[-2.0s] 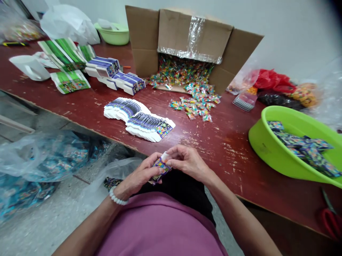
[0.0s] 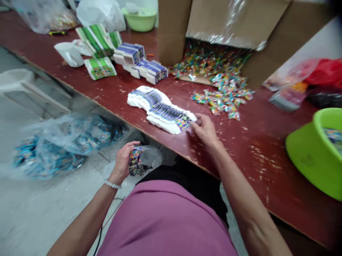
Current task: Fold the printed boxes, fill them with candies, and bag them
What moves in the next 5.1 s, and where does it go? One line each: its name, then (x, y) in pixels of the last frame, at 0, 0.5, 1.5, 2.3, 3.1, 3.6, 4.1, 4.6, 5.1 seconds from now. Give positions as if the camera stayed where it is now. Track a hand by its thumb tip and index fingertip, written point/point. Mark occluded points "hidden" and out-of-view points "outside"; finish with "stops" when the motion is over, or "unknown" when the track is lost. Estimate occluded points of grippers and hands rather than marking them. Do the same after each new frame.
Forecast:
purple printed candy box: (184, 122) (183, 129) (179, 155) (181, 161) (178, 159) (181, 157) (161, 176) (182, 158) (179, 165)
small wrapped candy: hidden hidden hidden hidden hidden (240, 111) (232, 115) (201, 143) hidden
left hand: (136, 147)/(140, 143) (126, 141)/(124, 135) (190, 160)/(186, 158) (181, 154)/(181, 146) (176, 142)/(184, 161) (183, 151)/(186, 150) (157, 179)/(163, 173) (185, 162)/(187, 154) (182, 147)/(188, 157)

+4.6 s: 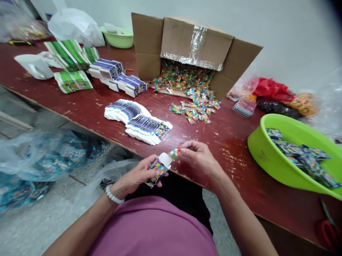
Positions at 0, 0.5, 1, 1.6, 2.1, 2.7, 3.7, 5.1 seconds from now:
purple printed candy box: (158, 170) (156, 177) (155, 179) (155, 178) (143, 176) hidden hidden hidden
purple printed candy box: (162, 130) (162, 130) (162, 130) (162, 130) (162, 130) (163, 131) (154, 171) (156, 174)
left hand: (164, 173)/(167, 165) (159, 159)/(167, 168) (163, 163)/(165, 163) (155, 154)/(170, 158) (147, 162)/(154, 157) (121, 161)/(123, 155) (167, 172)/(166, 173) (156, 155)/(164, 170)
right hand: (180, 150)/(182, 150) (164, 169)/(161, 171) (160, 168)/(161, 166) (158, 167)/(162, 169) (159, 159)/(157, 157) (162, 131)/(170, 127) (162, 162)/(160, 163) (162, 159)/(163, 160)

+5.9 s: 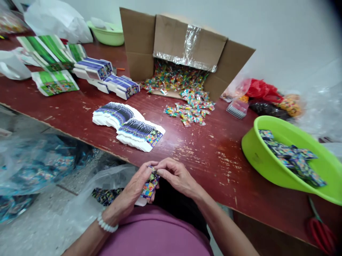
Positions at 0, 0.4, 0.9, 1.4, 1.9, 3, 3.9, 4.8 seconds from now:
purple printed candy box: (149, 186) (144, 195) (137, 183) (152, 185) (148, 193) (142, 195) hidden hidden
purple printed candy box: (154, 137) (154, 137) (154, 137) (154, 137) (154, 137) (154, 137) (154, 137) (146, 178)
green and orange wrapped candy: (186, 123) (186, 120) (177, 138) (162, 179) hidden hidden hidden hidden
left hand: (152, 167)/(157, 163) (147, 191)/(145, 184) (144, 183)/(142, 179) (159, 187)/(162, 178) (156, 174)/(164, 175) (149, 165)/(159, 173) (111, 181)/(110, 179) (162, 186)/(160, 184)
right hand: (160, 167)/(158, 171) (186, 124)/(186, 122) (184, 137)/(182, 142) (168, 166)/(166, 169) (162, 174)/(160, 172) (151, 180)/(149, 181) (158, 135)/(164, 130) (153, 176)/(150, 164)

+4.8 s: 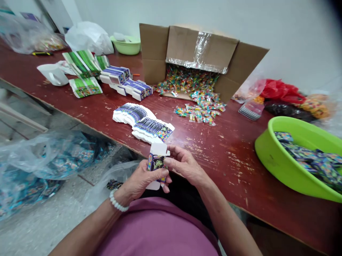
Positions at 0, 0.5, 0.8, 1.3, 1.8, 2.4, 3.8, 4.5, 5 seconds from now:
purple printed candy box: (158, 164) (163, 164) (162, 174) (159, 176) (160, 174) (158, 177) (163, 176) stops
small wrapped candy: hidden hidden hidden hidden (179, 111) (179, 109) (172, 165) (168, 166) hidden
left hand: (171, 172)/(169, 172) (165, 165)/(154, 149) (164, 167)/(162, 160) (159, 158)/(166, 164) (161, 160)/(169, 163) (163, 167)/(164, 167) (173, 176)/(170, 169) (165, 160)/(174, 168) (163, 157)/(172, 169)
right hand: (164, 162)/(161, 154) (168, 155)/(172, 147) (168, 157)/(170, 162) (165, 159)/(165, 160) (165, 158)/(166, 160) (178, 120)/(178, 112) (176, 160)/(179, 151) (178, 156)/(175, 152) (176, 160)/(174, 155)

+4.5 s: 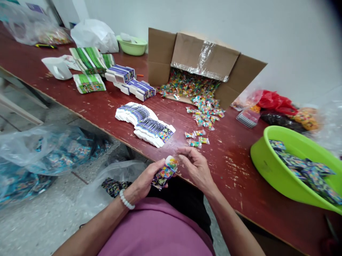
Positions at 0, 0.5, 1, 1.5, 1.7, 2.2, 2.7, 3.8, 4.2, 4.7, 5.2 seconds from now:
purple printed candy box: (163, 176) (162, 174) (161, 177) (161, 175) (157, 176) (157, 174) (134, 176) hidden hidden hidden hidden
purple printed candy box: (166, 134) (166, 134) (166, 134) (166, 134) (166, 134) (166, 134) (165, 134) (152, 167) (154, 163) (159, 169) (161, 178)
left hand: (167, 159)/(175, 168) (165, 156)/(173, 169) (166, 158)/(172, 164) (163, 154)/(173, 158) (162, 154)/(171, 159) (163, 155)/(171, 159) (138, 162)/(142, 163) (160, 177)/(162, 178) (167, 169)/(164, 171) (161, 166)/(158, 154) (163, 167)/(158, 153)
right hand: (179, 156)/(177, 153) (178, 161)/(176, 156) (170, 165)/(165, 163) (167, 164)/(168, 165) (165, 169)/(164, 171) (165, 166)/(163, 169) (170, 135)/(173, 129) (158, 151)/(159, 150) (161, 159)/(161, 164) (165, 158)/(164, 158) (166, 162)/(166, 162)

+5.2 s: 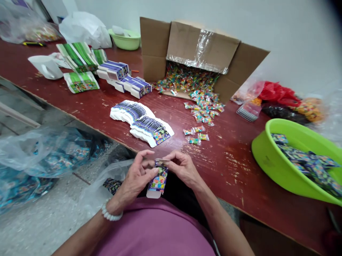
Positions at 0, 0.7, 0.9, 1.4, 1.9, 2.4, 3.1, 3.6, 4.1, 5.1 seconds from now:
purple printed candy box: (158, 179) (158, 175) (158, 174) (157, 176) (158, 176) (158, 176) (156, 178) (157, 178) (144, 186) (152, 178)
small wrapped candy: (194, 141) (194, 141) (194, 141) (194, 141) (194, 141) (194, 141) (194, 141) (194, 141) (193, 142) (163, 168)
left hand: (160, 168)/(155, 153) (157, 159)/(166, 176) (158, 159)/(166, 172) (160, 162)/(168, 172) (160, 162)/(166, 174) (162, 163)/(170, 165) (159, 161)/(165, 175) (161, 161)/(165, 157) (145, 190)/(150, 178) (159, 182)/(163, 172)
right hand: (163, 163)/(163, 163) (164, 160)/(165, 163) (166, 161)/(164, 163) (166, 161)/(167, 166) (166, 164)/(163, 163) (167, 165)/(164, 171) (165, 163)/(161, 165) (163, 168)/(158, 166) (191, 144)/(194, 141) (168, 171)/(166, 160)

